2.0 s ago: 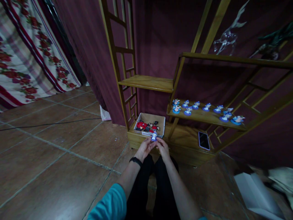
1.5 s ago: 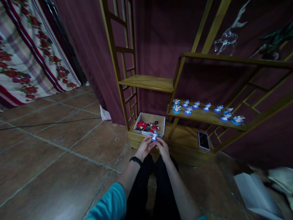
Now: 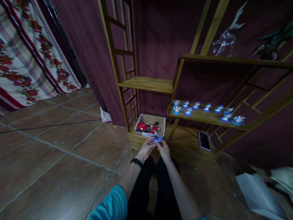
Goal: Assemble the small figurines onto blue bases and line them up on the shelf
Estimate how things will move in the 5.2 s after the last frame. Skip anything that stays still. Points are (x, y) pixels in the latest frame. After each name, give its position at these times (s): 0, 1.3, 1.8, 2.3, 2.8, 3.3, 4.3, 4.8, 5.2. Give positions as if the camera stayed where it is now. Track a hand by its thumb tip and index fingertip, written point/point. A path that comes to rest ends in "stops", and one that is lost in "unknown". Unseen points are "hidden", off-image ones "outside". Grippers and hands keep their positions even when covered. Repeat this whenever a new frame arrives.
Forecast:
left hand: (156, 145)/(154, 138) (153, 139)/(153, 139) (153, 139)/(153, 140) (155, 141)/(153, 141) (157, 143)/(153, 140) stops

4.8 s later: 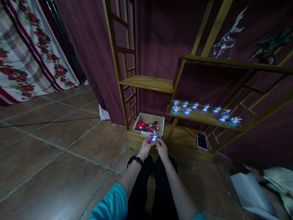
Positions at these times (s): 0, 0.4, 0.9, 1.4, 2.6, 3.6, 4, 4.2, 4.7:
left hand: (156, 143)/(152, 138) (155, 144)/(154, 138) (155, 146)/(157, 137) (156, 146)/(158, 138) (156, 148)/(160, 139) (157, 142)/(156, 139) stops

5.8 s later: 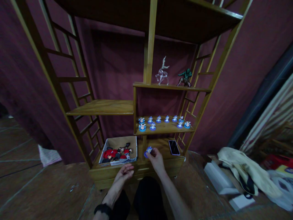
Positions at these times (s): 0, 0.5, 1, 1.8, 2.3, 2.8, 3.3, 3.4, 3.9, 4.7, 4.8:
blue and white figurine on blue base: (148, 152) (165, 123) (162, 125) stops
left hand: (133, 171)/(132, 166) (131, 169)/(132, 165) (131, 168)/(132, 165) (130, 170)/(130, 167) (128, 172)/(128, 171) (112, 163)/(111, 161) (101, 153)/(98, 151) (101, 150)/(98, 149) (98, 149)/(96, 147) (107, 146)/(106, 144) (110, 146)/(109, 144)
right hand: (148, 153)/(149, 151) (164, 124)/(166, 123) (162, 126)/(164, 125) (162, 127)/(164, 126) (162, 127)/(165, 126) (155, 147)/(155, 142) (116, 152)/(112, 150) (112, 153)/(109, 151) (117, 150)/(117, 149) (126, 144)/(128, 141) (126, 145)/(127, 142)

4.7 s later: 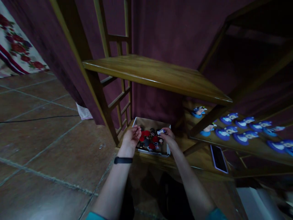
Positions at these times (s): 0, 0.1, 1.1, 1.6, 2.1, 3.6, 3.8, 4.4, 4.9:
small white and purple figurine: (161, 131) (161, 134) (167, 131) (170, 130) (169, 130) (161, 131) (161, 131) (159, 132) (158, 132)
round red base: hidden hidden (147, 134) (148, 133) (150, 131) (157, 133) stops
left hand: (138, 129)/(137, 126) (141, 130)/(140, 127) (136, 129)/(137, 126) (144, 140)/(146, 138) (149, 132)/(150, 131) (157, 134)/(155, 134) stops
right hand: (161, 133)/(162, 129) (161, 135)/(162, 131) (168, 132)/(169, 129) (172, 131)/(173, 129) (171, 131)/(172, 129) (163, 133)/(162, 128) (163, 134)/(162, 128) (161, 134)/(160, 129) (161, 134)/(159, 128)

